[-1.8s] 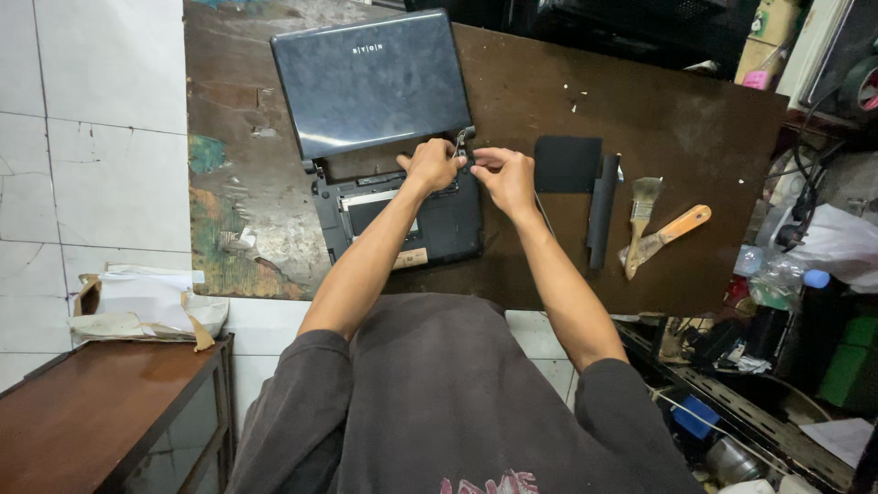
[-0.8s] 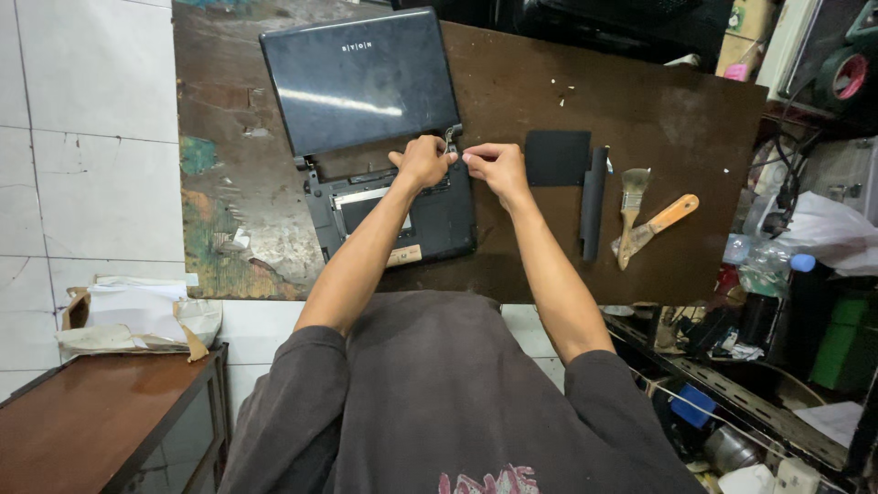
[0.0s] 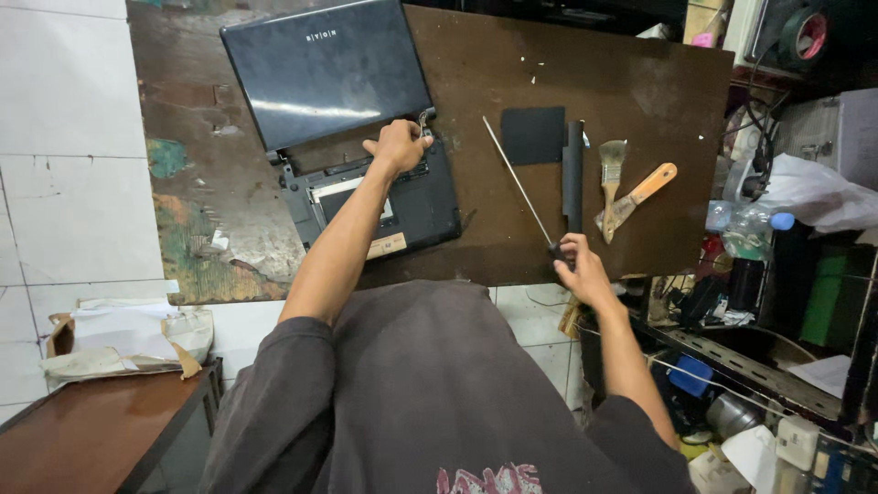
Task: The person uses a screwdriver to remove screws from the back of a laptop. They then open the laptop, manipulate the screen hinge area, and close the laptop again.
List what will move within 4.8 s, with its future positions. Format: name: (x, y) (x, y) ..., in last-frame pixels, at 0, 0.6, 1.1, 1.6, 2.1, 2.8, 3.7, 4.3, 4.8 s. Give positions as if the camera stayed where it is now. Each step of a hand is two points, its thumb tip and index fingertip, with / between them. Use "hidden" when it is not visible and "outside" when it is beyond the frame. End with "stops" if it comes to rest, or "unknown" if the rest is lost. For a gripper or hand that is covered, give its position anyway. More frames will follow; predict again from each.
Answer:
long screwdriver with orange and black handle: (531, 209) (571, 211) (537, 205) (522, 206) (525, 203) (486, 244) (462, 267) (468, 265) (472, 267)
right hand: (558, 265)/(566, 243) (573, 236)/(594, 213) (573, 225)/(582, 202) (562, 226)/(568, 199) (570, 220)/(575, 197) (492, 279)/(504, 257) (480, 302)/(473, 289) (487, 307)/(481, 291) (486, 305)/(485, 289)

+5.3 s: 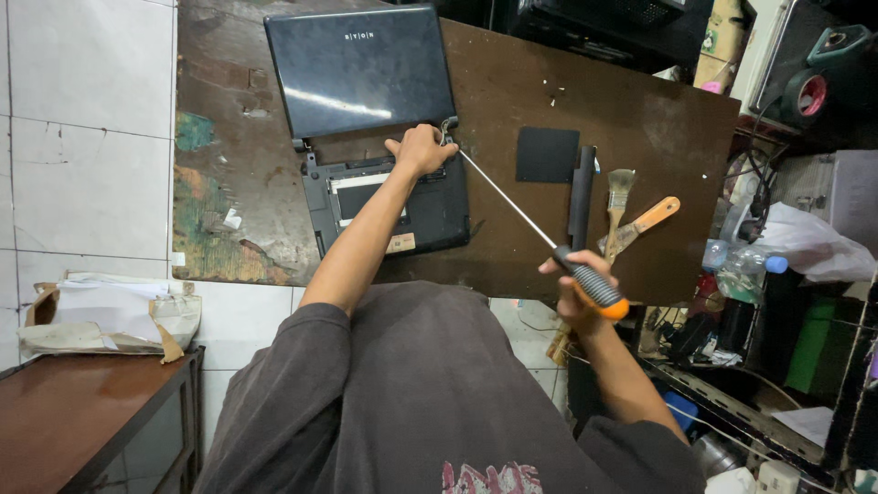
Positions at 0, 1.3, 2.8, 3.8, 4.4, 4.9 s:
long screwdriver with orange and black handle: (543, 237) (537, 91) (547, 127) (533, 136) (531, 136) (544, 134)
right hand: (563, 275)/(565, 255) (585, 74)/(600, 20) (579, 131)/(624, 129) (609, 149)/(593, 137) (609, 141)/(588, 128) (580, 132)/(594, 119)

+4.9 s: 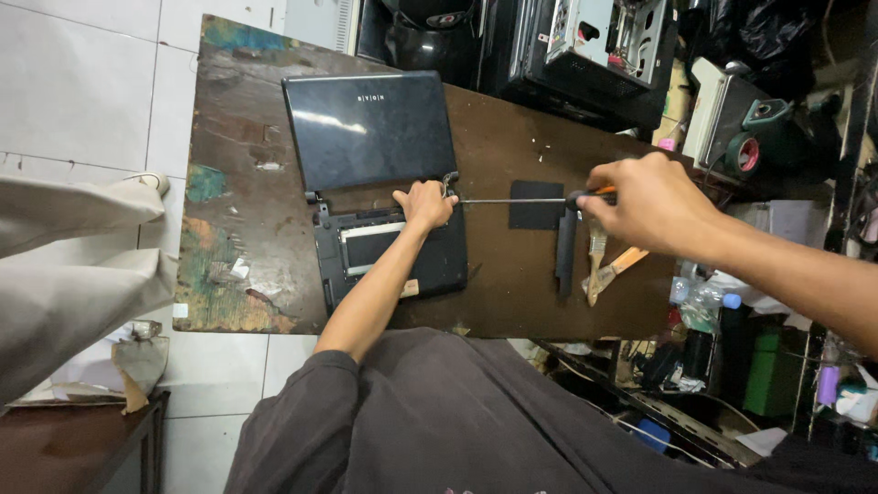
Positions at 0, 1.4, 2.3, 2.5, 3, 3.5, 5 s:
long screwdriver with orange and black handle: (549, 200) (549, 207) (605, 227) (633, 239) (614, 272) (596, 272) (515, 253)
left hand: (454, 199)/(442, 207) (457, 199)/(446, 197) (459, 200)/(441, 205) (458, 202)/(441, 207) (457, 203)/(442, 205) (459, 205)/(443, 204) (448, 215)/(435, 202)
right hand: (582, 202)/(591, 189) (593, 210)/(595, 210) (653, 262)/(644, 222) (682, 284)/(682, 247) (664, 326)/(668, 300) (640, 327)/(637, 312) (531, 301)/(536, 288)

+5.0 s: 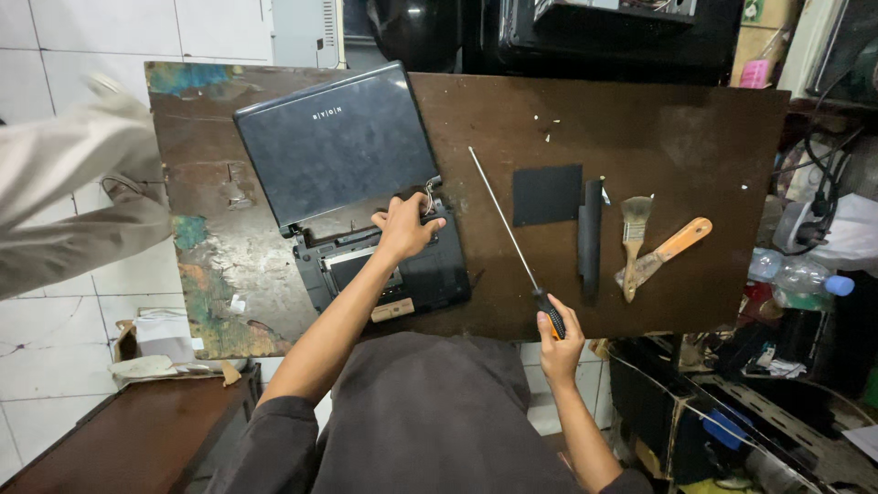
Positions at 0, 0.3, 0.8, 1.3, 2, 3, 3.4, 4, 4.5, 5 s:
long screwdriver with orange and black handle: (523, 258) (522, 255) (516, 253) (513, 252) (603, 311) (554, 284) (508, 270) (570, 275) (545, 265) (529, 248)
right hand: (541, 313)/(548, 297) (543, 313)/(551, 298) (534, 313)/(546, 297) (528, 315)/(544, 297) (654, 351)/(700, 339) (574, 307)/(623, 300) (502, 283)/(539, 269) (606, 282)/(645, 279) (551, 274)/(597, 264) (525, 254)/(561, 235)

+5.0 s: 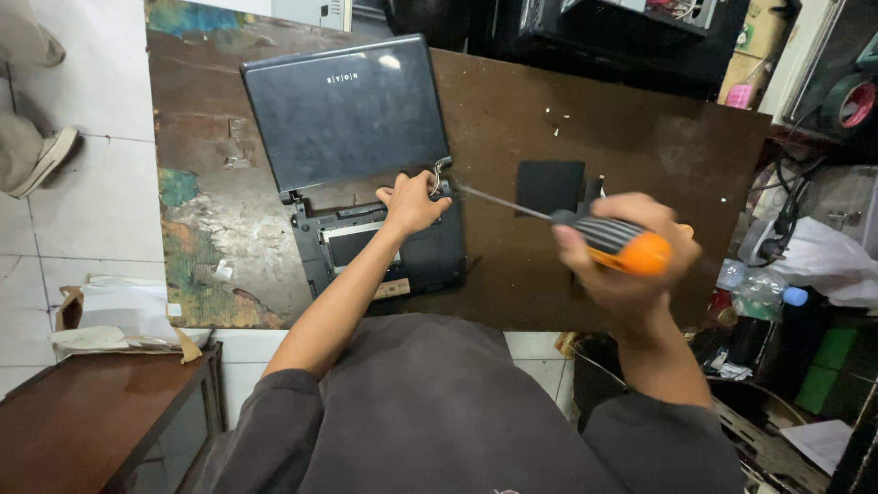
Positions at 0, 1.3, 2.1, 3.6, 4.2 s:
long screwdriver with orange and black handle: (565, 222) (630, 232) (641, 232) (588, 242) (541, 242)
left hand: (449, 205)/(434, 189) (445, 201)/(434, 184) (442, 203)/(436, 186) (455, 201)/(452, 197) (450, 204)/(457, 179)
right hand: (559, 229)/(600, 212) (680, 259)/(696, 266) (701, 267)/(710, 268) (639, 281)/(648, 278) (590, 289)/(570, 289)

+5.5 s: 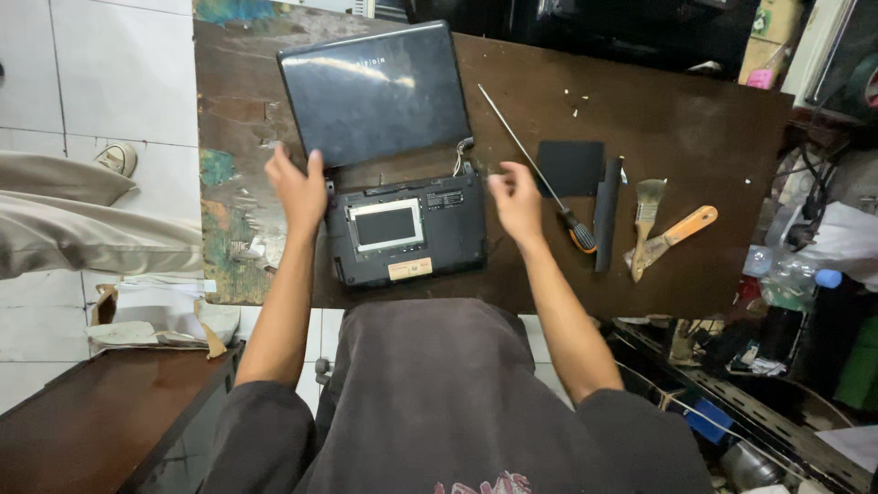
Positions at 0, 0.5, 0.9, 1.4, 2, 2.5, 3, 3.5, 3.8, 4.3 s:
black laptop: (392, 155) (391, 154) (395, 154) (373, 177) (368, 240) (369, 254) (368, 236) (369, 236) (367, 249) (361, 294)
left hand: (316, 155)/(279, 144) (297, 79)/(292, 104) (294, 86)/(301, 107) (224, 121)/(219, 106) (220, 179)/(236, 153) (223, 187)/(239, 164) (227, 183)/(241, 160) (227, 186)/(243, 163) (228, 192)/(244, 170) (257, 210)/(262, 209)
right hand: (491, 178)/(502, 164) (454, 174)/(472, 140) (467, 197)/(481, 158) (476, 262)/(500, 228) (457, 337)/(479, 324) (458, 347)/(477, 342) (476, 322)/(500, 311) (476, 326)/(502, 313) (475, 331)/(500, 318) (472, 357)/(490, 348)

